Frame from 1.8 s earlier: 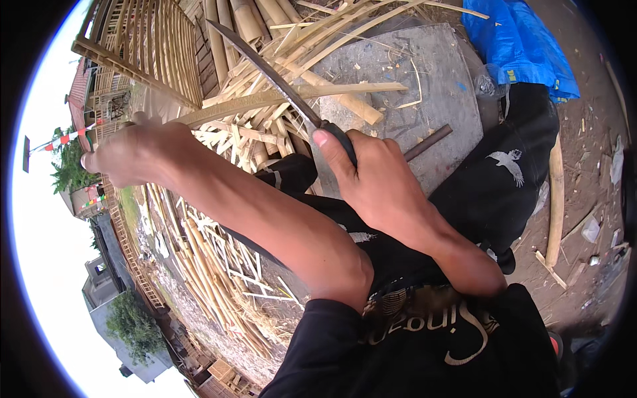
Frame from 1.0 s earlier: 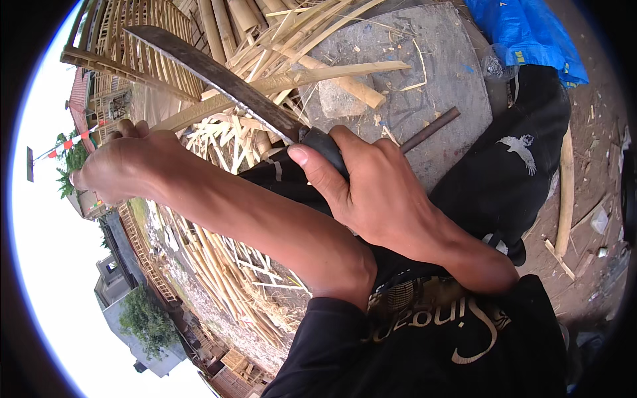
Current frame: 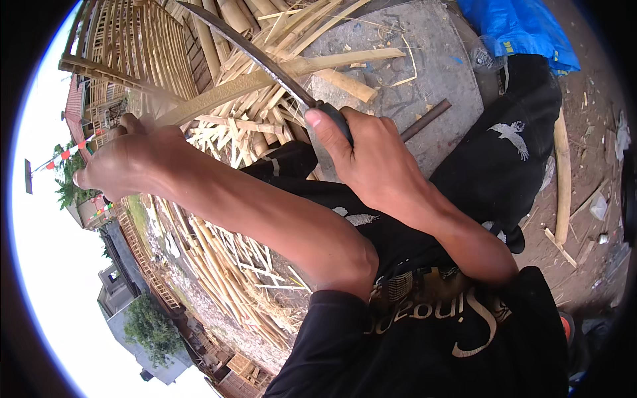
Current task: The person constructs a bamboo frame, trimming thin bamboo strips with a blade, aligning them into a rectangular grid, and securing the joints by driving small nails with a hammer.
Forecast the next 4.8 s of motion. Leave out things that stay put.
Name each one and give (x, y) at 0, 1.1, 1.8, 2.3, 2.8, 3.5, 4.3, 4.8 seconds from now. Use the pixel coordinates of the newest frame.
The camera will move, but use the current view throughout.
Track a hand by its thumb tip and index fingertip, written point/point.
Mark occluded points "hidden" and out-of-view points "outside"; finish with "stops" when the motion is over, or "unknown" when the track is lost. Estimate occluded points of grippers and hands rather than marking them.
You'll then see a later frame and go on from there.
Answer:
machete with dark handle: (276, 73) (255, 92) (290, 65) (317, 27) (346, 43) (317, 8) (342, 39) (365, 8)
flat bamboo strip: (257, 81) (263, 87) (259, 87) (112, 59) (113, 84) (115, 112) (184, 67) (161, 57)
left hand: (85, 192)/(116, 149) (94, 199)/(124, 157) (86, 189)/(102, 145) unknown
right hand: (304, 123)/(338, 145) (296, 138)/(330, 159) (323, 97)/(354, 135) (369, 68)/(384, 127) (382, 58)/(400, 118) (373, 26)/(403, 111) (391, 75)/(406, 124) (425, 49)/(416, 112)

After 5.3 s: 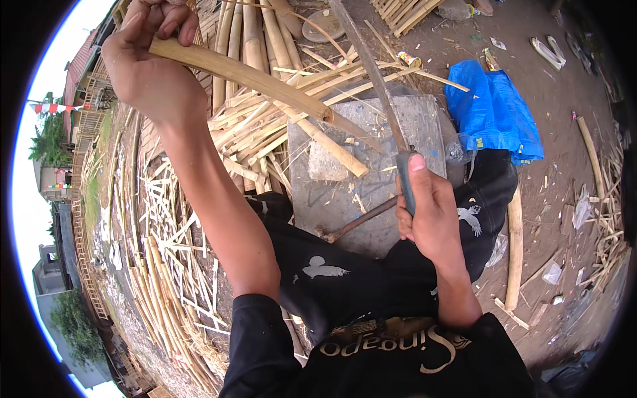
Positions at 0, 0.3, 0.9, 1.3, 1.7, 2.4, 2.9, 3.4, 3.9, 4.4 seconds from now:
machete with dark handle: (385, 104) (380, 107) (363, 114) (335, 108) (326, 112) (326, 120) (358, 107) (373, 104) (346, 142) (379, 126)
flat bamboo strip: (279, 90) (291, 104) (287, 113) (291, 114) (283, 113) (292, 119) (291, 114) (301, 110) (268, 136) (198, 173)
left hand: (130, 17)/outside (125, 26)/(162, 2) (117, 40)/(157, 53) (120, 62)/(150, 51) (90, 75)/(115, 61) (132, 40)/(130, 38) (126, 25)/(150, 55) (140, 7)/(176, 23) (84, 136)/(105, 129) (87, 243)/(92, 233)
right hand: (417, 152)/(399, 196) (415, 159)/(396, 205) (388, 161)/(376, 202) (366, 161)/(369, 200) (362, 169)/(371, 196) (358, 179)/(380, 184) (378, 157)/(387, 185) (391, 153)/(393, 188) (377, 177)/(384, 200) (404, 150)/(419, 147)

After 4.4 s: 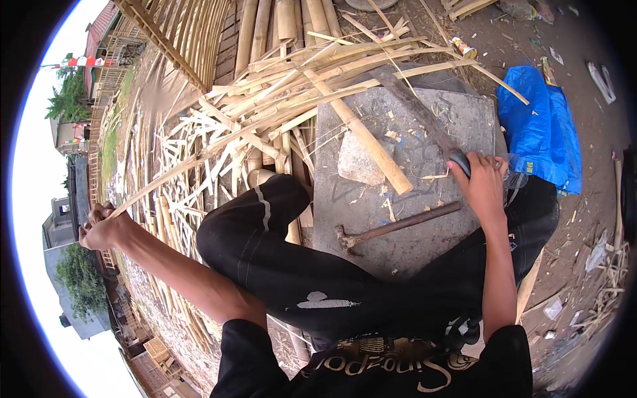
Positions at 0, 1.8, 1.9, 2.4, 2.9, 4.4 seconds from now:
machete with dark handle: (426, 121) (431, 144) stops
flat bamboo strip: (209, 151) (276, 218) (278, 220) (269, 273) (281, 242) (431, 196)
bamboo slat frame: (383, 65) (358, 22) (350, 2) (416, 38) (457, 116) (440, 134)
left hand: (85, 234)/(89, 224) (107, 205)/(122, 215) (109, 208)/(123, 218) (75, 258)/(87, 269) (99, 201)/(112, 203) (336, 177)/(344, 192)
right hand: (452, 162)/(468, 160) (482, 35)/(503, 62) (484, 25)/(504, 54) (584, 199)/(572, 226) (554, 239)/(549, 260) (531, 195)/(543, 206)

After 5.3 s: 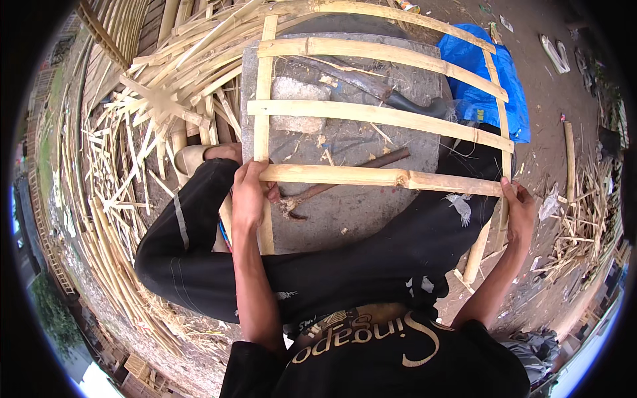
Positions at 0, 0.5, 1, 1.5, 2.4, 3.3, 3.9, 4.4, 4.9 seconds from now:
flat bamboo strip: (383, 178) (399, 130) (396, 139) (389, 152) (386, 156) (387, 160) (389, 153) stops
bamboo slat frame: (388, 85) (397, 57) (398, 65) (402, 65) (402, 66) (401, 63) (406, 66) (400, 68) (401, 64)
left hand: (260, 160)/(270, 165) (283, 102)/(276, 110) (272, 115)/(270, 153) (260, 122)/(262, 145) (261, 129)/(262, 148) (262, 128)/(272, 147) (263, 124)/(266, 153) stops
right hand: (504, 179)/(509, 184) (515, 161)/(513, 162) (506, 162)/(503, 165) (496, 162)/(505, 163) (498, 142)/(504, 154) (506, 153)/(509, 158) (507, 142)/(508, 150) (484, 122)/(487, 130) (385, 171)/(389, 157)

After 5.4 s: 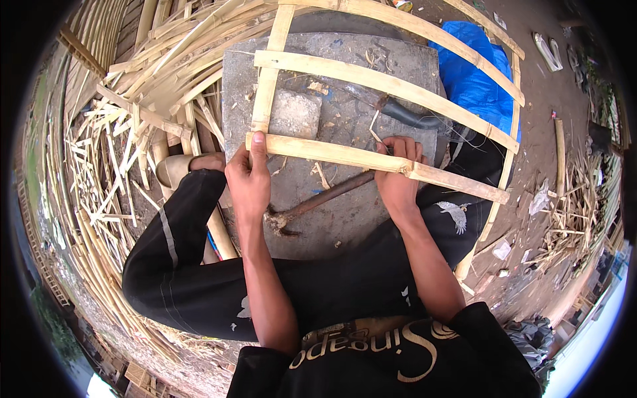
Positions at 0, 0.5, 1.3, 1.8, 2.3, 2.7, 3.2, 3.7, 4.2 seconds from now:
flat bamboo strip: (383, 163) (391, 159) (383, 149) (387, 159) (390, 164) (388, 157) (381, 149) (410, 160) (405, 157)
bamboo slat frame: (398, 70) (399, 73) (432, 103) (407, 76) (401, 72) (393, 63) (396, 65) (400, 60) (419, 63)
small nail: hidden hidden hidden hidden hidden hidden (338, 178) (321, 139) (313, 137)
left hand: (258, 132)/(264, 152) (267, 135)/(275, 153) (265, 127)/(269, 148) (273, 134)/(278, 155) (261, 143)/(270, 161) (275, 133)/(277, 156) (280, 128)/(280, 160) (281, 127)/(258, 147) (273, 126)/(250, 145)
right hand: (381, 147)/(387, 144) (392, 147)/(394, 138) (402, 148)/(412, 141) (399, 156)/(407, 148) (387, 146)/(392, 142) (403, 150)/(412, 139) (339, 180)/(341, 173) (326, 140)/(332, 133) (318, 140)/(323, 135)

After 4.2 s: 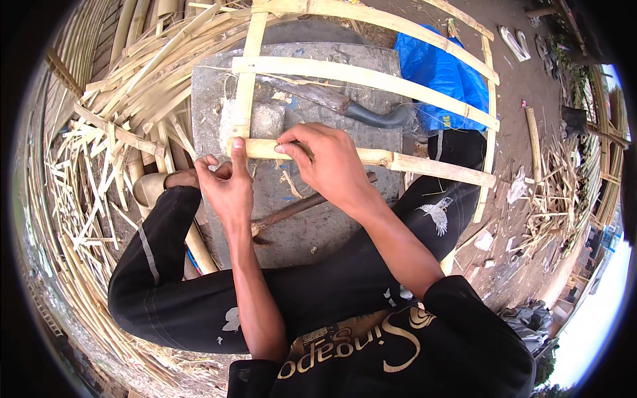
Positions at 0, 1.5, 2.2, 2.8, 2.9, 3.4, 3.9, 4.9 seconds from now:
flat bamboo strip: (370, 157) (373, 154) (369, 156) (373, 156) (373, 155) (358, 153) (344, 158) (338, 156)
bamboo slat frame: (376, 65) (367, 66) (364, 63) (365, 65) (364, 60) (345, 61) (331, 68) (331, 65)
small nail: (277, 146) (282, 143) (276, 142) (274, 143) (265, 137) (250, 133) (247, 134) (254, 131)
left hand: (239, 139)/(219, 160) (244, 144)/(256, 184) (242, 145)/(252, 186) (246, 144)/(253, 186) (248, 143)/(255, 184) (251, 141)/(260, 179) (246, 146)/(228, 148) (251, 142)/(246, 136)
right hand: (282, 149)/(287, 144) (286, 144)/(289, 138) (285, 144)/(287, 138) (281, 139)/(281, 130) (270, 139)/(269, 129) (258, 134)/(256, 127) (257, 137)/(252, 129) (329, 203)/(327, 186)

